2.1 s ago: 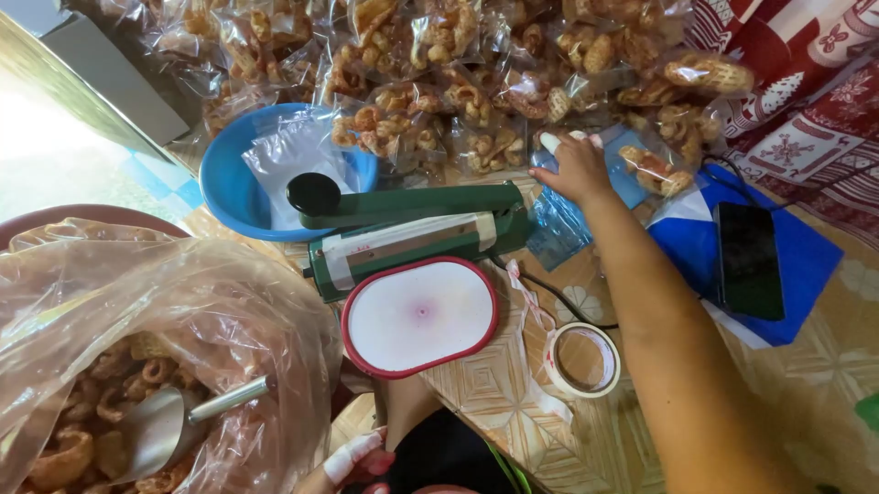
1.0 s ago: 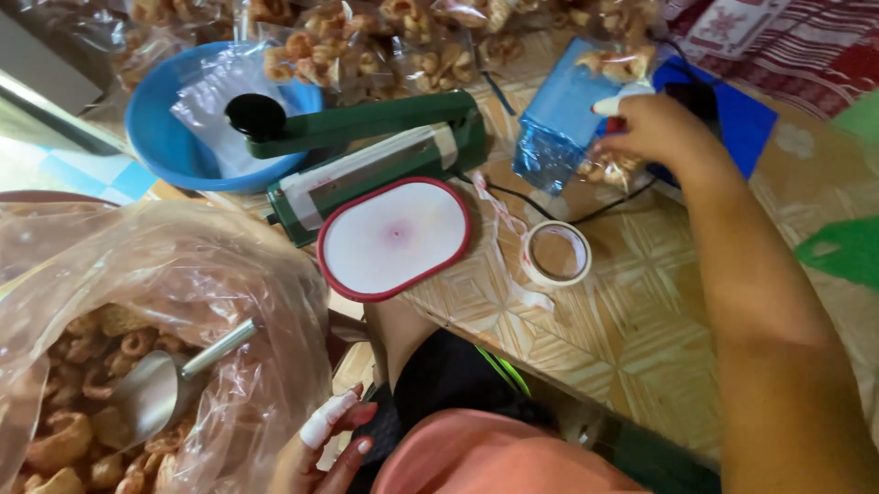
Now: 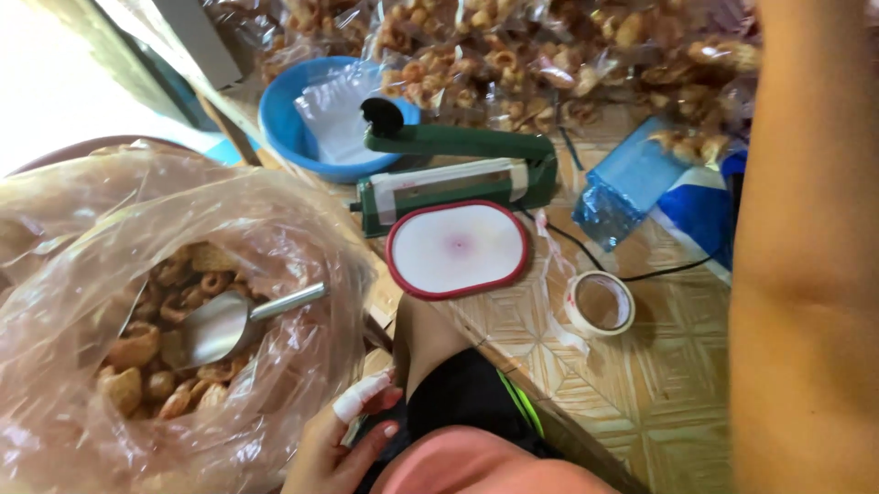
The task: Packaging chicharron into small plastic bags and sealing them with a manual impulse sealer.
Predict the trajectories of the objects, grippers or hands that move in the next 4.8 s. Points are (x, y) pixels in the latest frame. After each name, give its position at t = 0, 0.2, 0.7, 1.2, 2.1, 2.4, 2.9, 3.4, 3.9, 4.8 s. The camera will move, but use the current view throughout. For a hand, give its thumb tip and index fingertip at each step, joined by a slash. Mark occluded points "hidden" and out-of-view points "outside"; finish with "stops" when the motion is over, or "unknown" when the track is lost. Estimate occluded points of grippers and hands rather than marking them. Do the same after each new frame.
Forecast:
metal scoop: (217, 328) (217, 328) (217, 328) (217, 328) (217, 328) (217, 328) (173, 306) (152, 333) (154, 352) (142, 290)
small clear plastic bag: hidden hidden hidden hidden (330, 84) (202, 127) outside outside outside outside
left hand: (391, 433)/(387, 379) (382, 420)/(375, 369) (351, 147)/(352, 135) (357, 152)/(366, 139) (322, 85)/(326, 73) (150, 104)/(146, 91) outside outside outside outside
right hand: (591, 76)/(621, 38) (515, 47)/outside (445, 301)/(457, 257) (452, 303)/(455, 260) (446, 308)/(446, 262) (343, 305)/(339, 270) (244, 253)/(241, 253) (190, 277)/(178, 277) (217, 300)/(208, 301) (238, 264)/(209, 247)

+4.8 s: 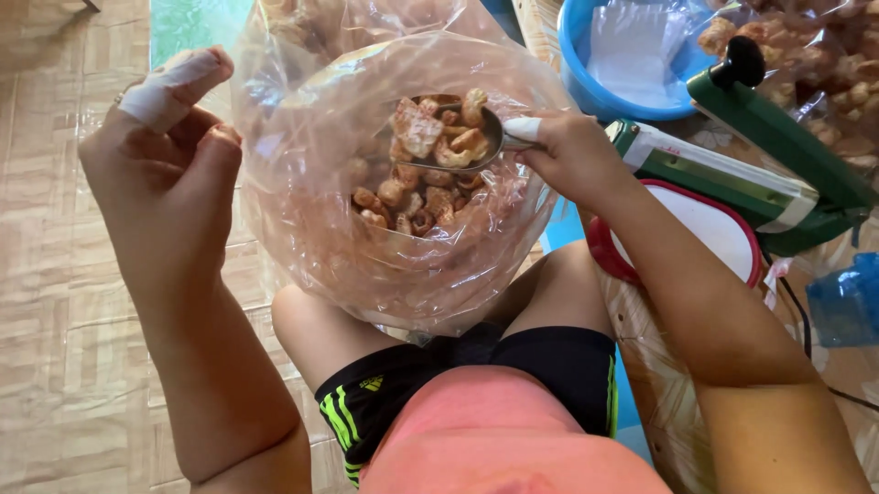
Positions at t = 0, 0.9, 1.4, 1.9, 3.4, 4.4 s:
metal scoop: (456, 137) (538, 140) (486, 149) (477, 142) (416, 146) (416, 146)
small clear plastic bag: (254, 103) (464, 181) (452, 183) (437, 191) (653, 225) (815, 227)
left hand: (224, 138)/(219, 72) (457, 177)/(458, 132) (438, 186)/(441, 141) (423, 174)/(416, 157) (681, 155)/(722, 169) (810, 270)/(800, 186)
right hand: (521, 160)/(509, 131) (635, 150)/(618, 125) (564, 147)/(561, 145) (555, 121)/(559, 136) (752, 266)/(772, 171) (844, 285)/(829, 251)

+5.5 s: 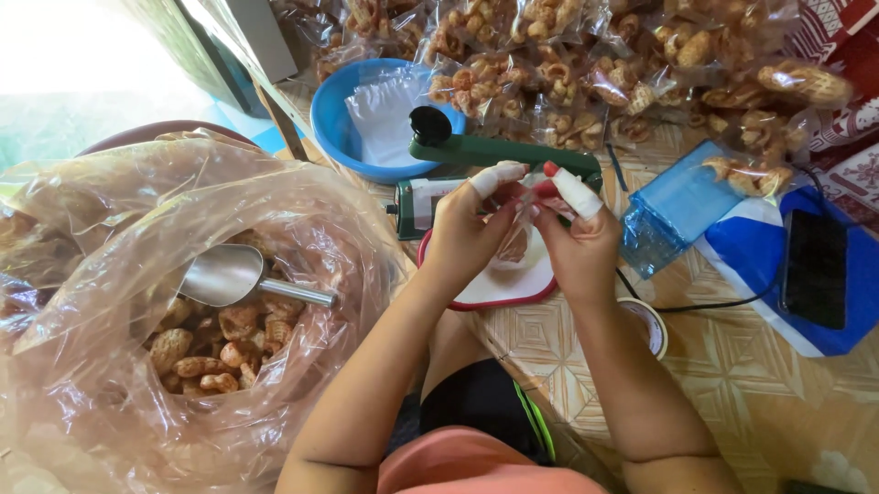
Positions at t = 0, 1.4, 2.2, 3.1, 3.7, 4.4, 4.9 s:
small clear plastic bag: (514, 231) (392, 222) (492, 223) (486, 211) (486, 211) (486, 211) (473, 219)
left hand: (521, 206)/(521, 171) (315, 205)/(297, 176) (426, 149)/(442, 139) (461, 95)/(435, 108) (454, 69)/(444, 95) (456, 77)/(438, 96) (447, 200)/(416, 180)
right hand: (518, 204)/(537, 177) (380, 140)/(334, 135) (504, 146)/(481, 141) (486, 133)/(488, 133) (490, 135)/(490, 135) (488, 132)/(486, 133) (506, 98)/(494, 78)

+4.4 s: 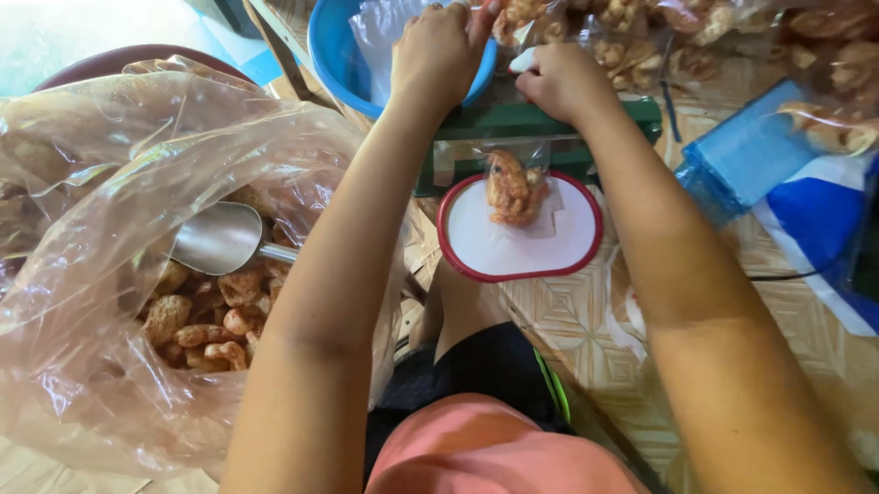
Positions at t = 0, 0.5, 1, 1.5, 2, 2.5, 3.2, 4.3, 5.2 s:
metal scoop: (220, 237) (220, 237) (220, 237) (220, 237) (220, 237) (220, 237) (180, 217) (227, 267) (210, 265)
green impulse sealer: (538, 134) (512, 143) stops
small clear plastic bag: (515, 185) (501, 195) (542, 199) (464, 335) hidden hidden hidden hidden hidden
small clear plastic bag: hidden hidden hidden hidden hidden hidden (5, 273) outside outside
left hand: (488, 11)/(463, 35) (471, 174)/(434, 146) (544, 243)/(478, 160) (229, 332)/(181, 269) (352, 130)/(366, 116) (418, 111)/(424, 110) outside outside outside
right hand: (524, 83)/(521, 84) (553, 40)/(539, 12) (557, 265)/(576, 193) (507, 319)/(460, 296) (620, 17)/outside (565, 249)/(547, 215) (258, 264)/(279, 246) (255, 227)/(237, 232) (284, 250)/(249, 236)

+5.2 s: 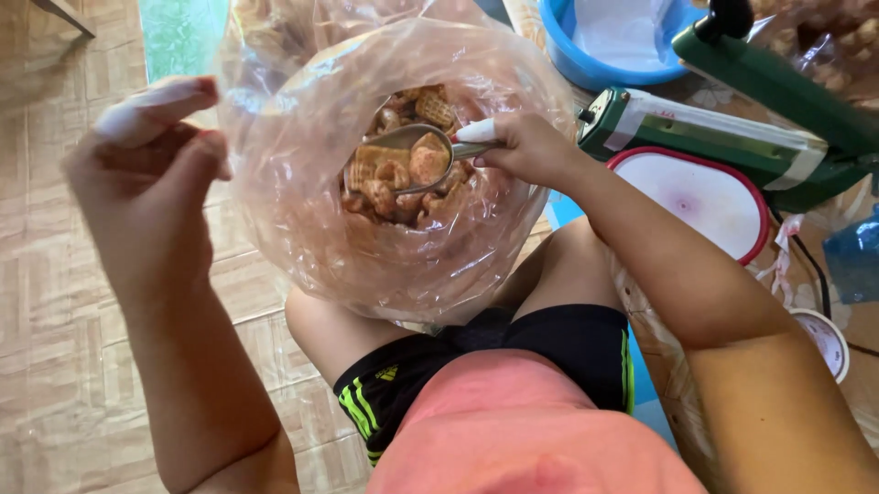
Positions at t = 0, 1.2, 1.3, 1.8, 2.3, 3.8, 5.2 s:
metal scoop: (407, 159) (459, 119) (449, 128) (463, 69) (441, 149) (433, 170) (433, 170)
small clear plastic bag: (254, 123) (420, 177) (413, 180) (398, 172) (380, 166) (328, 218) (332, 201)
left hand: (222, 141)/(197, 95) (420, 161)/(411, 122) (423, 159)/(410, 126) (390, 130)/(377, 105) (348, 129)/(355, 96) (353, 275)/(331, 226) (374, 242)/(337, 208)
right hand: (486, 163)/(462, 140) (537, 96)/(522, 90) (525, 87)/(519, 98) (582, 32)/(552, 43) (511, 159)/(517, 154) (419, 198)/(408, 150) (451, 149)/(453, 124)

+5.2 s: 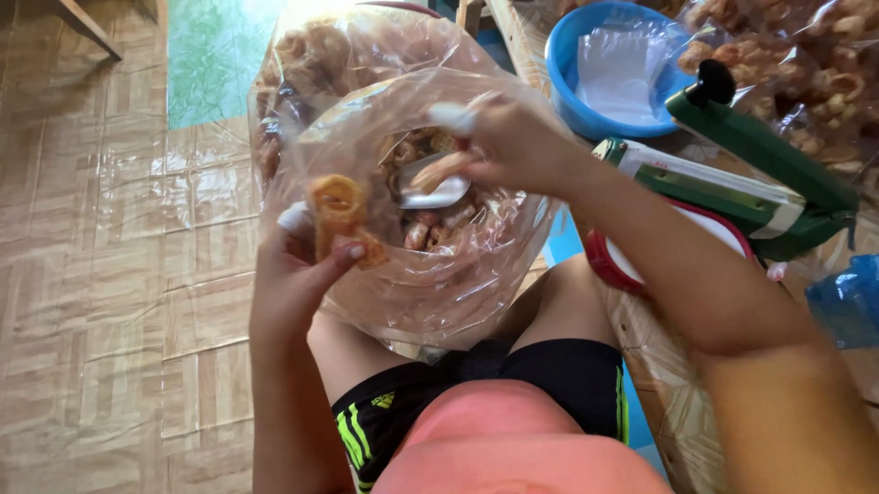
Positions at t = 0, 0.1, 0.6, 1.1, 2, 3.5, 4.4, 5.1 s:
small clear plastic bag: (343, 213) (377, 204) (633, 223) (692, 278) (675, 267) (762, 262) (740, 254) (623, 187)
long chicharron piece: (439, 173) (498, 126) (747, 183) (738, 257) hidden hidden hidden hidden
left hand: (379, 254)/(346, 220) (396, 256)/(378, 197) (596, 285)/(607, 223) (643, 314)/(645, 252) (663, 301)/(667, 252) (766, 247)/(822, 186) (723, 183)/(740, 149) (569, 121)/(569, 103)
right hand: (455, 176)/(459, 155) (539, 128)/(538, 96) (783, 195)/(766, 78) (781, 263)/(797, 164) (783, 298)/(804, 201) (774, 241)/(810, 220) (837, 217)/outside (651, 99)/(615, 87)

